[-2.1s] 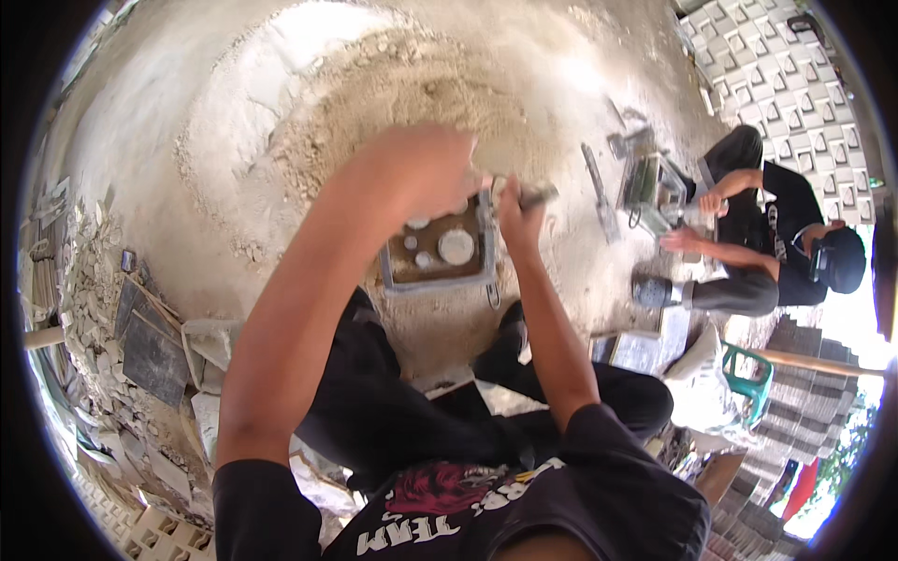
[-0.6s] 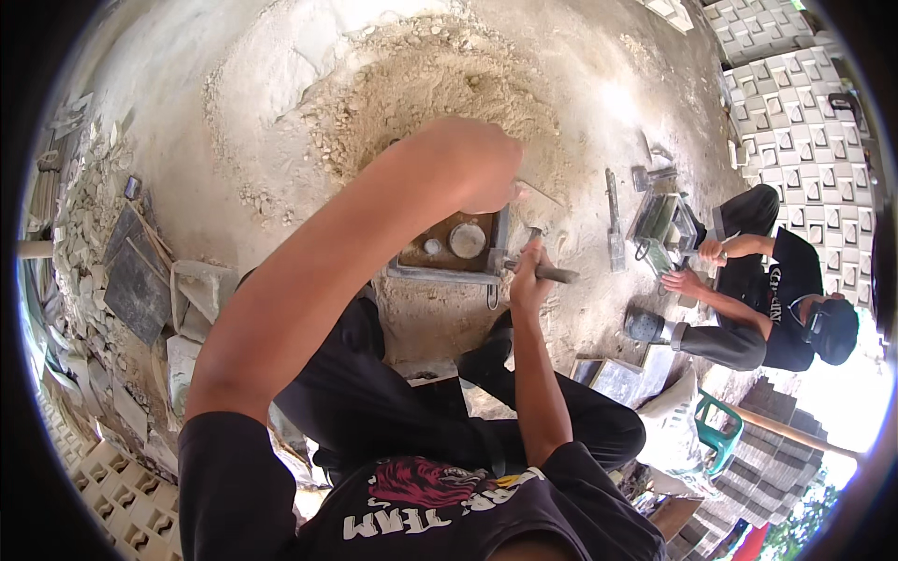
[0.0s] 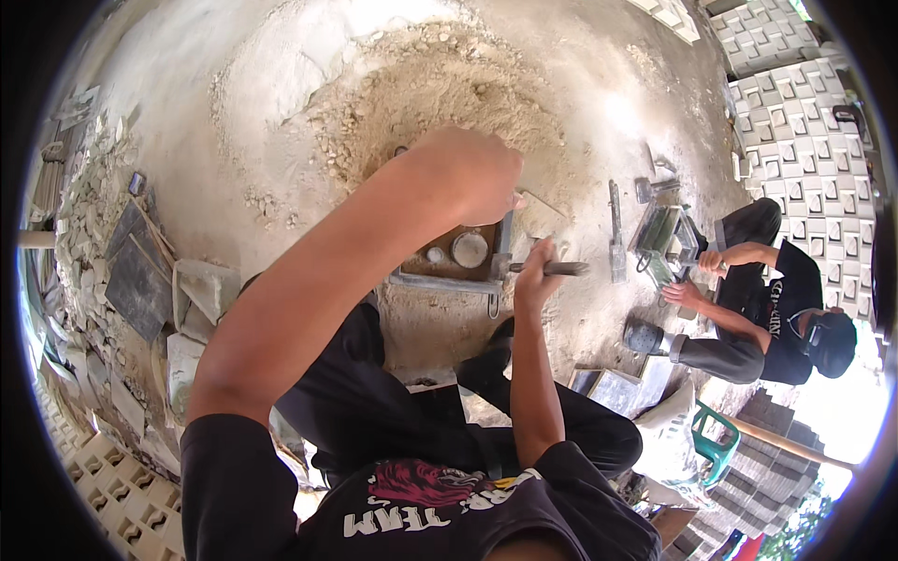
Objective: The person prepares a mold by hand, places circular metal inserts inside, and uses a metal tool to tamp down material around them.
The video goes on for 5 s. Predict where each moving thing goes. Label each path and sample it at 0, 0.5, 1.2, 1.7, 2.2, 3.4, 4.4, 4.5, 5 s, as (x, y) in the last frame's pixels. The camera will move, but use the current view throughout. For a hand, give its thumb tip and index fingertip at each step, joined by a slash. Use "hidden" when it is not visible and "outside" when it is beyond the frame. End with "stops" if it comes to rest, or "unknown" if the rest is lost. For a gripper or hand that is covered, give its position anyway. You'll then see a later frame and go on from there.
metal tamping tool: (544, 268) (542, 256) (555, 214) (549, 185) (548, 203) (550, 244) (517, 277) (537, 276) (541, 234)
left hand: (508, 206)/(492, 172) (518, 206)/(494, 174) (511, 302)/(504, 264) (508, 340)/(508, 303) (495, 355)/(500, 317) (480, 378)/(490, 345) (480, 380)/(488, 359) (480, 382)/(489, 358) (482, 383)/(494, 347)
right hand: (547, 244)/(529, 255) (534, 230)/(520, 250) (575, 183)/(559, 208) (545, 161)/(539, 185) (549, 174)/(535, 196) (536, 215)/(525, 236) (513, 252)/(503, 274) (533, 248)/(517, 268) (538, 211)/(524, 232)

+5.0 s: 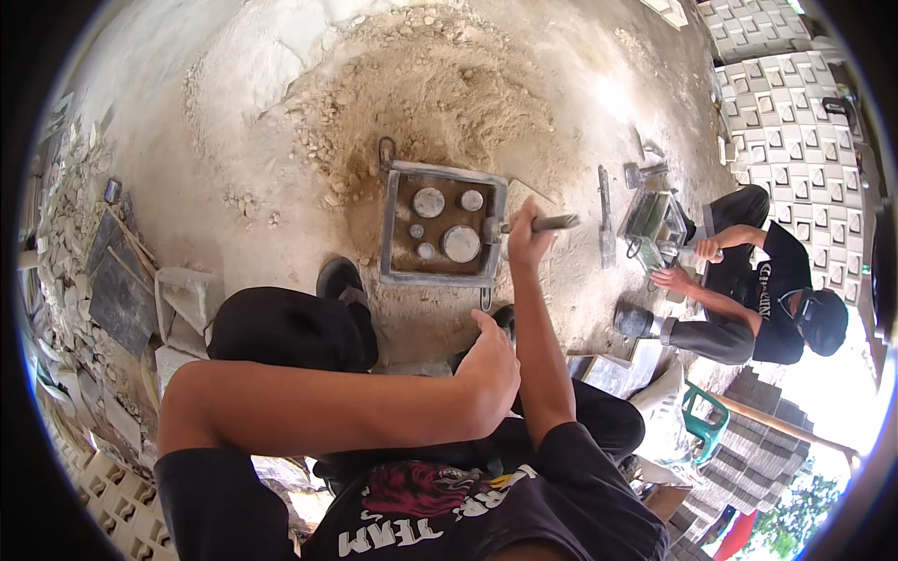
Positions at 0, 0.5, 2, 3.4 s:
metal tamping tool: (536, 226) (541, 206) (524, 229) (551, 222)
right hand: (533, 202)/(518, 224) (530, 184)/(519, 200) (517, 206)/(509, 220) (555, 196)/(538, 206)

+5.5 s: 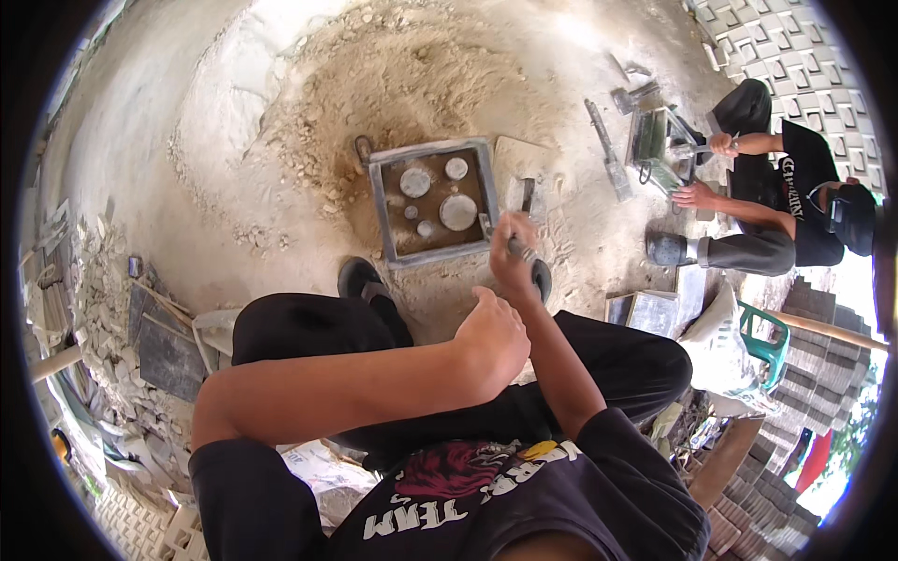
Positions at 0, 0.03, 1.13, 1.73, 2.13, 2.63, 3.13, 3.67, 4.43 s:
metal tamping tool: (509, 243) (512, 244) (511, 188) (506, 174) (516, 149) (513, 140) (498, 139) (510, 154) (512, 156)
left hand: (496, 345)/(489, 332) (496, 347)/(490, 334) (489, 329)/(479, 308) (491, 331)/(480, 311) (487, 327)/(477, 307) (489, 319)/(485, 300) (494, 332)/(491, 308) (487, 329)/(485, 306) (475, 323)/(470, 307)
right hand: (510, 217)/(503, 230) (505, 218)/(499, 232) (500, 163)/(495, 177) (491, 157)/(491, 177) (509, 126)/(506, 148) (508, 119)/(502, 140) (489, 114)/(491, 128) (484, 125)/(484, 141) (525, 112)/(519, 147)

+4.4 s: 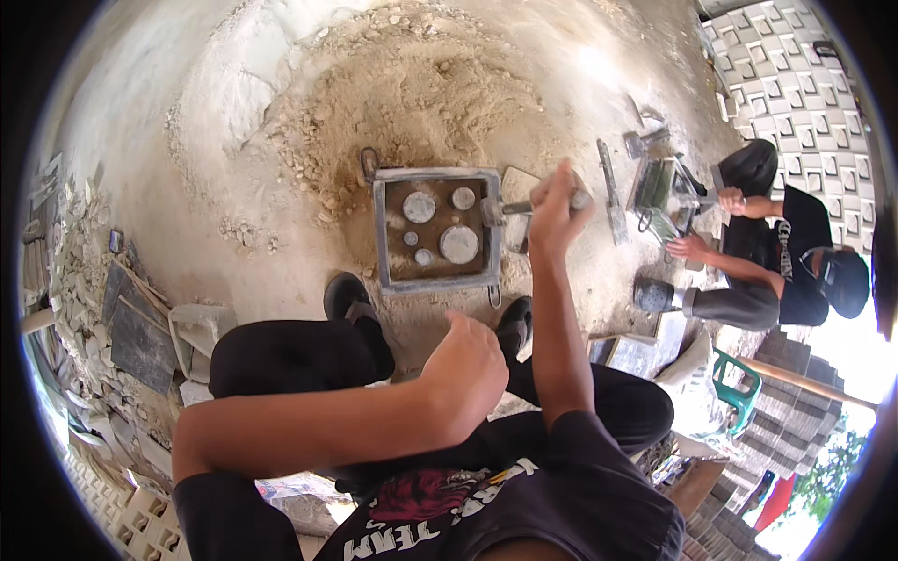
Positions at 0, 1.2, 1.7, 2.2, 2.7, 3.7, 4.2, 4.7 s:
metal tamping tool: (536, 206) (482, 181) (463, 164) (446, 162) (451, 170) (429, 182) (388, 177) (382, 164)
left hand: (474, 373)/(470, 356) (369, 128)/(367, 124) (446, 172)/(423, 136) (456, 118)/(447, 150) (462, 142)/(456, 173) (451, 156)/(438, 180) (406, 152)/(400, 177) (400, 137)/(399, 165)
right hand: (558, 163)/(544, 198) (467, 161)/(469, 170) (435, 132)/(467, 136) (644, 268)/(647, 254) (677, 232)/(677, 221) (657, 247)/(661, 241) (655, 254)/(660, 250) (662, 253)/(665, 247)

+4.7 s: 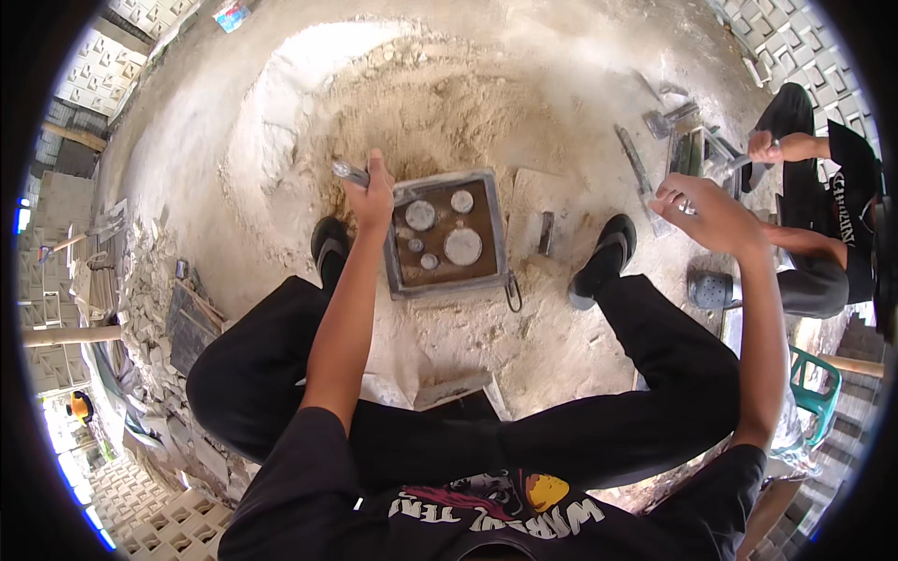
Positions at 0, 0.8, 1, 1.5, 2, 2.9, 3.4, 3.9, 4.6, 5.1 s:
metal tamping tool: (362, 178) (388, 181) (414, 182) (422, 195) (397, 150) (446, 168) (407, 166) (374, 188) (431, 172) (449, 180)
left hand: (373, 153)/(378, 177) (394, 157)/(399, 184) (426, 156)/(426, 180) (440, 174)/(434, 196) (413, 184)/(401, 173) (277, 111)/(265, 124) (271, 113)/(261, 124) (263, 118)/(257, 128) (253, 123)/(245, 132) (253, 127)/(244, 134)
right hand: (658, 206)/(667, 203) (657, 207)/(667, 204) (653, 212)/(664, 208) (638, 220)/(646, 212) (363, 147)/(374, 139) (429, 139)/(431, 176) (382, 147)/(397, 176) (342, 179)/(355, 192) (423, 133)/(429, 167) (432, 150)/(442, 184)

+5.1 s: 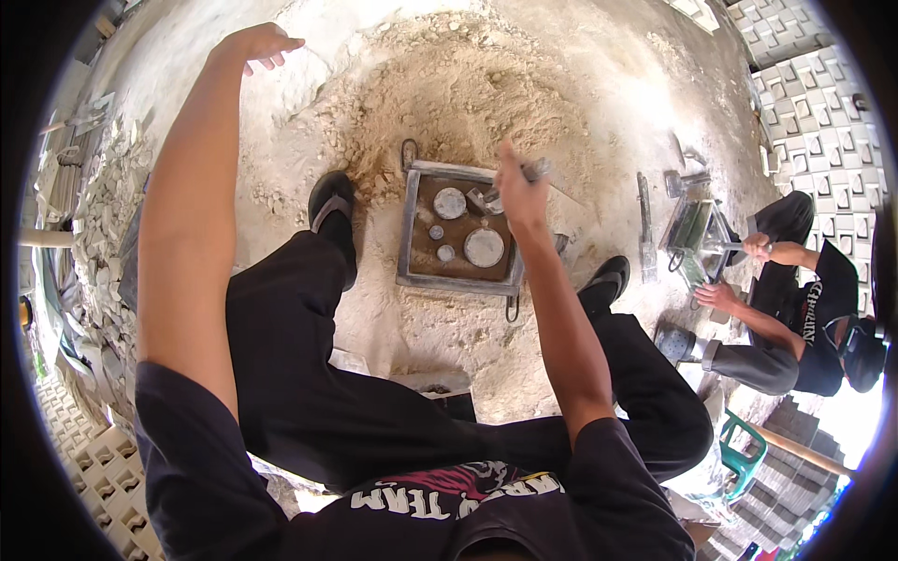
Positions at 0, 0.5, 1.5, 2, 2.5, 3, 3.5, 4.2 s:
metal tamping tool: (514, 184) (526, 215) (486, 207) (447, 155) (463, 191) (490, 207) (474, 209) (492, 202)
left hand: (303, 43)/(284, 48) (300, 42)/(283, 49) (420, 39)/(399, 33) (412, 120)/(381, 97) (421, 208)/(393, 191) (417, 219)/(399, 214) (412, 223)/(398, 207) (407, 242)/(396, 230)
right hand: (507, 147)/(505, 185) (524, 183)/(527, 215) (458, 192)/(457, 210) (427, 165)/(430, 161) (438, 183)/(439, 187) (460, 195)/(459, 207) (455, 186)/(455, 214) (476, 168)/(469, 201)

